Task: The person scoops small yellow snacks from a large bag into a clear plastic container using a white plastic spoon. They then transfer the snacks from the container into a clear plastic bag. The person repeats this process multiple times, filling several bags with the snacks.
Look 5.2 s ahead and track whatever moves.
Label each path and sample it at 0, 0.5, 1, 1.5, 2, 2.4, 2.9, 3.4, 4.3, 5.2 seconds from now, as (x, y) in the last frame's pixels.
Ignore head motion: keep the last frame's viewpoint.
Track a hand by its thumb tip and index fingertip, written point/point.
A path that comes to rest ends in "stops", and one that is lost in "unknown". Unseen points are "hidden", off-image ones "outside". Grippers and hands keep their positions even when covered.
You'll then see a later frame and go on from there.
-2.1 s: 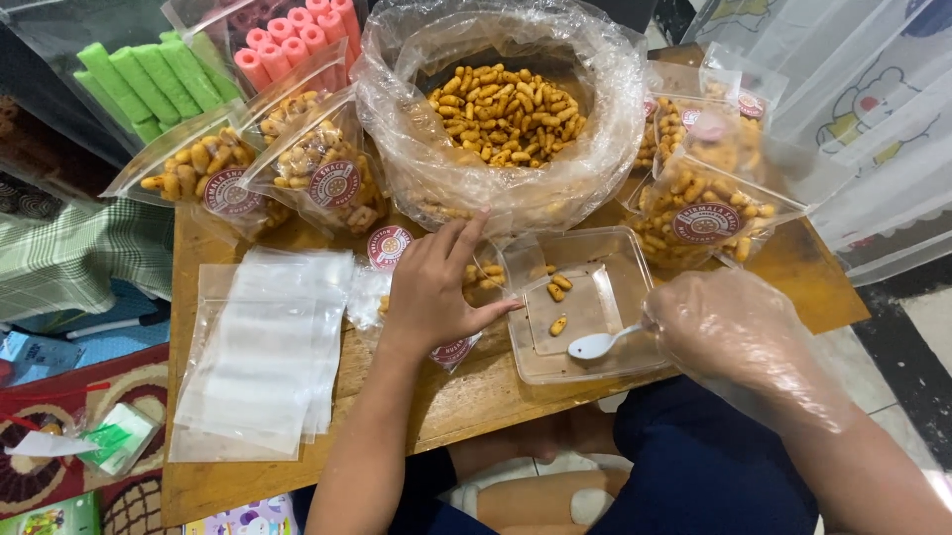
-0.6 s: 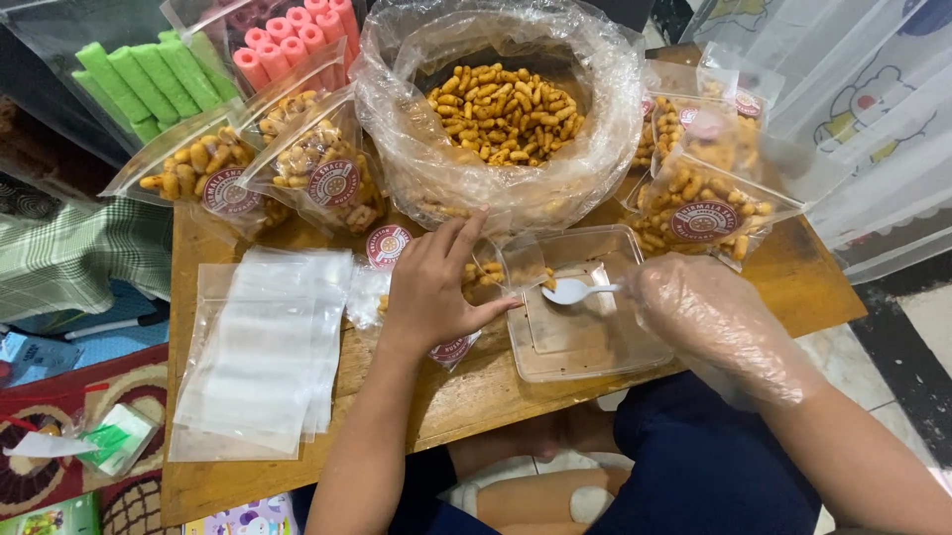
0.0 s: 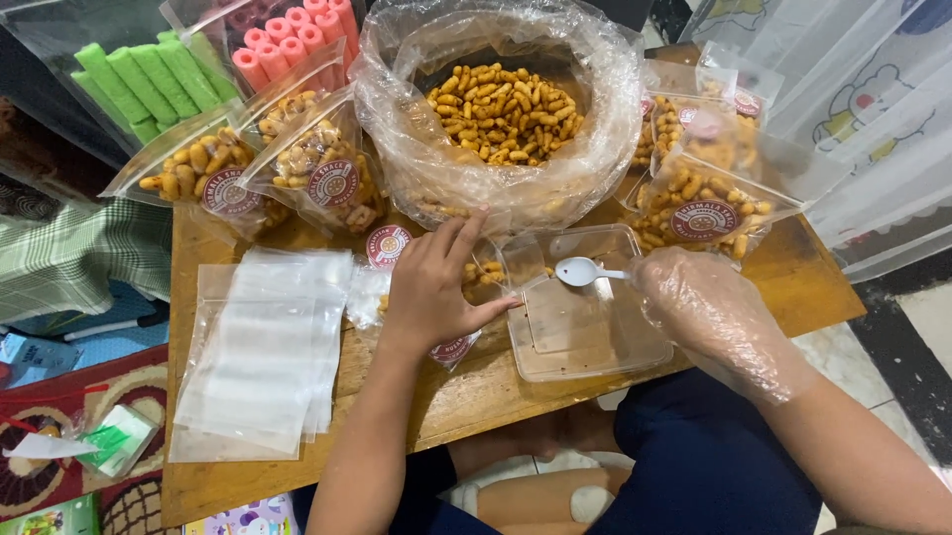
white plastic spoon: (589, 272) (548, 279) (541, 279) (556, 267) (606, 252) (558, 247) (541, 226) (592, 279) (567, 290) (537, 293)
open clear zip pouch partly filled with snacks: (473, 275) (473, 274) (473, 275) (471, 274) (472, 275) (473, 274) (474, 265) (397, 251) (377, 218) (385, 223)
spoonful of yellow snacks: hidden hidden (526, 274) (534, 262) (580, 246) (533, 242) hidden hidden hidden hidden
left hand: (520, 302)/(487, 207) (519, 303)/(487, 209) (517, 303)/(485, 207) (516, 303)/(482, 206) (520, 303)/(481, 206) (521, 303)/(482, 208) (515, 301)/(476, 206) (439, 279)/(342, 201) (443, 225)/(297, 197) (517, 296)/(516, 273)
right hand: (630, 294)/(648, 294) (590, 303)/(597, 294) (585, 292)/(584, 294) (606, 291)/(607, 280) (679, 260)/(667, 288) (664, 288)/(601, 237) (651, 269)/(589, 231) (680, 297)/(637, 265) (651, 314)/(599, 301) (583, 343)/(573, 347)

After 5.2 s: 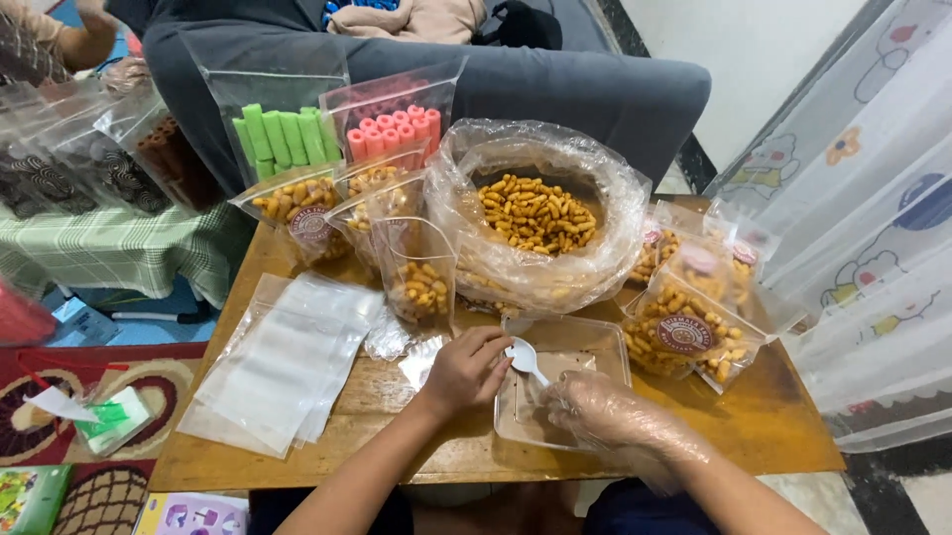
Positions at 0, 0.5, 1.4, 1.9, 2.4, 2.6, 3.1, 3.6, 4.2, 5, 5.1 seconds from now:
white plastic spoon: (527, 363) (535, 352) (508, 324) (488, 320) stops
left hand: (509, 359)/(512, 339) (523, 342)/(530, 334) (517, 338)/(516, 335) (498, 329)/(494, 328) (500, 331)/(493, 331) (499, 331)/(495, 331) stops
right hand: (558, 417)/(548, 419) (569, 370)/(553, 349) (540, 301)/(531, 283) (558, 238)/(531, 217) (587, 238)/(549, 226) (509, 226)/(520, 222) (515, 256)/(511, 233) (530, 218)/(535, 186) (520, 392)/(524, 338) (524, 233)/(554, 227) (517, 230)/(553, 223)

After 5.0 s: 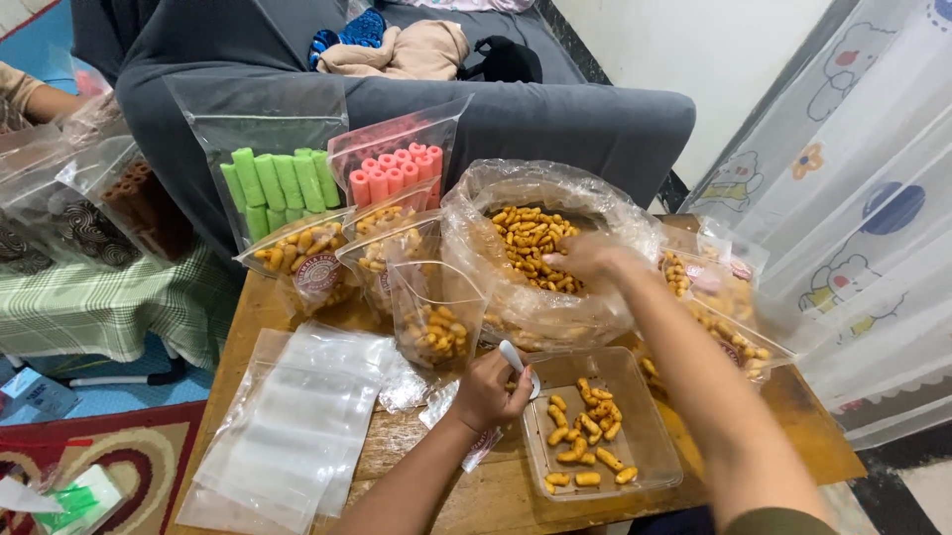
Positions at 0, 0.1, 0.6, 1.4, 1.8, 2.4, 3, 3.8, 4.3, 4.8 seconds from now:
right hand: (539, 263)/(564, 254) (532, 260)/(563, 250) (520, 301)/(534, 261) (537, 285)/(530, 261) (605, 291)/(583, 260) (581, 434)/(555, 355) (548, 248)/(558, 231) (540, 310)/(525, 269) (538, 294)/(538, 289) (569, 251)/(560, 233)

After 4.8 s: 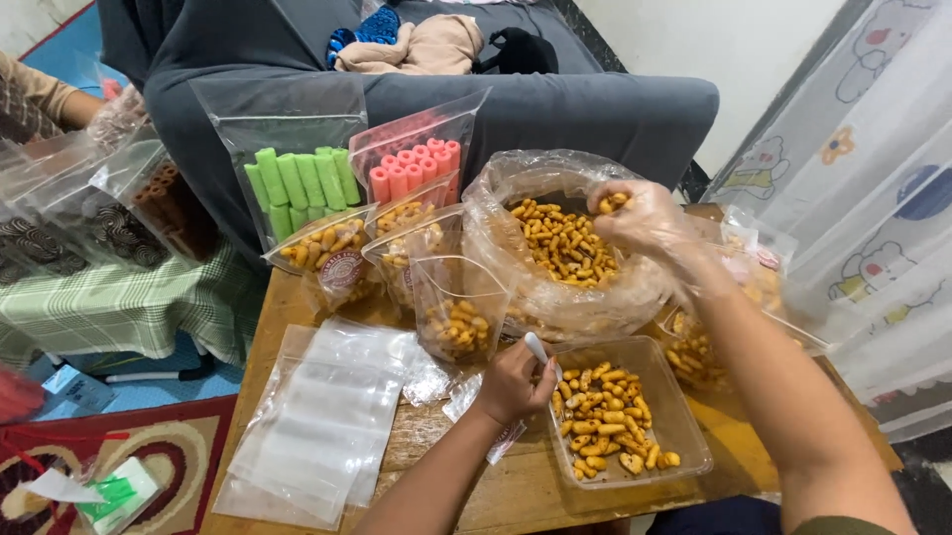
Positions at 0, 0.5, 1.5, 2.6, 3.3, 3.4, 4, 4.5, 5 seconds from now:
right hand: (594, 243)/(585, 225) (593, 396)/(580, 343) (521, 290)/(520, 242) (604, 261)/(588, 230) (622, 404)/(595, 354) (623, 406)/(601, 376) (604, 265)/(579, 274) (497, 234)/(500, 226) (530, 285)/(537, 273)

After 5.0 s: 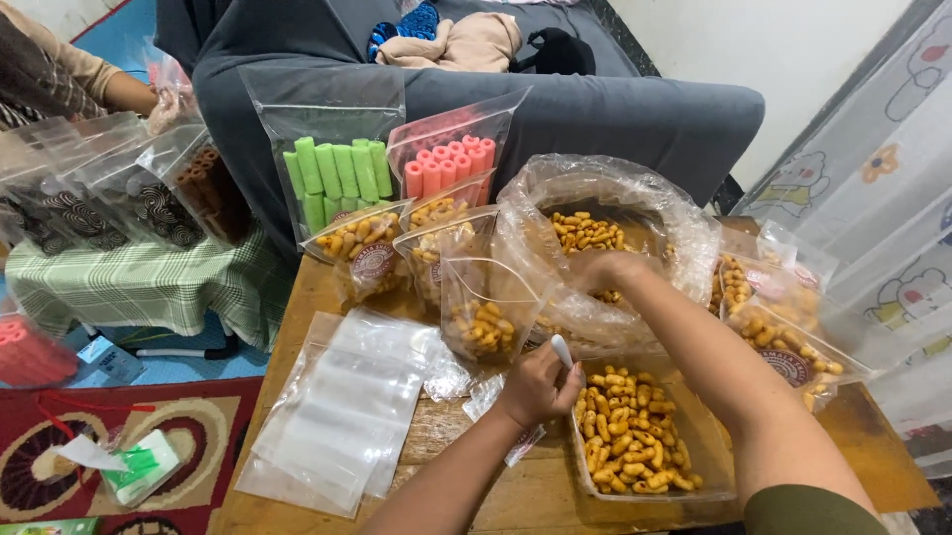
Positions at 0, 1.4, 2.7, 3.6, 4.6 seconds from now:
right hand: (555, 287)/(562, 276) (628, 422)/(598, 375) (567, 288)/(579, 286) (599, 247)/(592, 233) (635, 455)/(606, 403)

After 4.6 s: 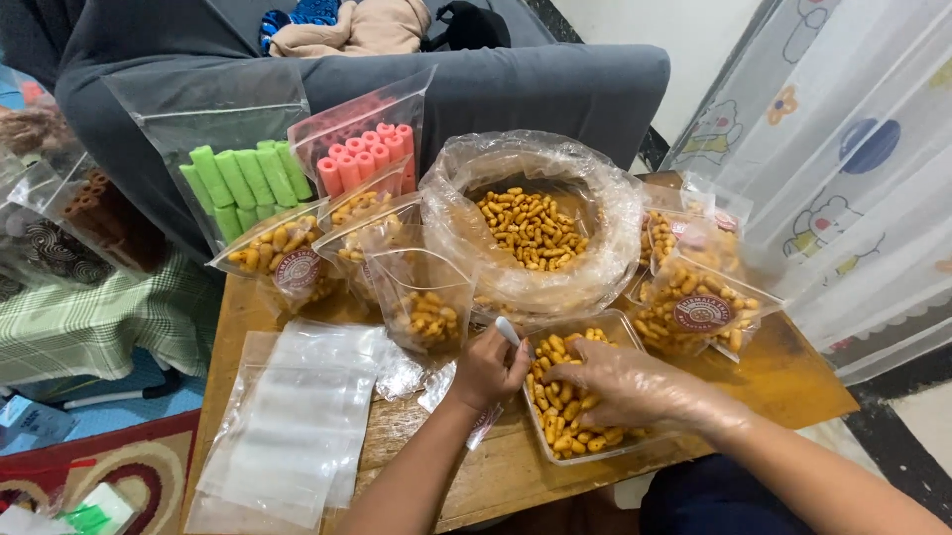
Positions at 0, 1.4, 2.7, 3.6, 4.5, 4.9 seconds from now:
right hand: (584, 418)/(553, 373) (516, 237)/(534, 205) (525, 251)/(507, 223) (590, 371)/(560, 331) (553, 250)/(551, 247) (515, 263)/(518, 260)

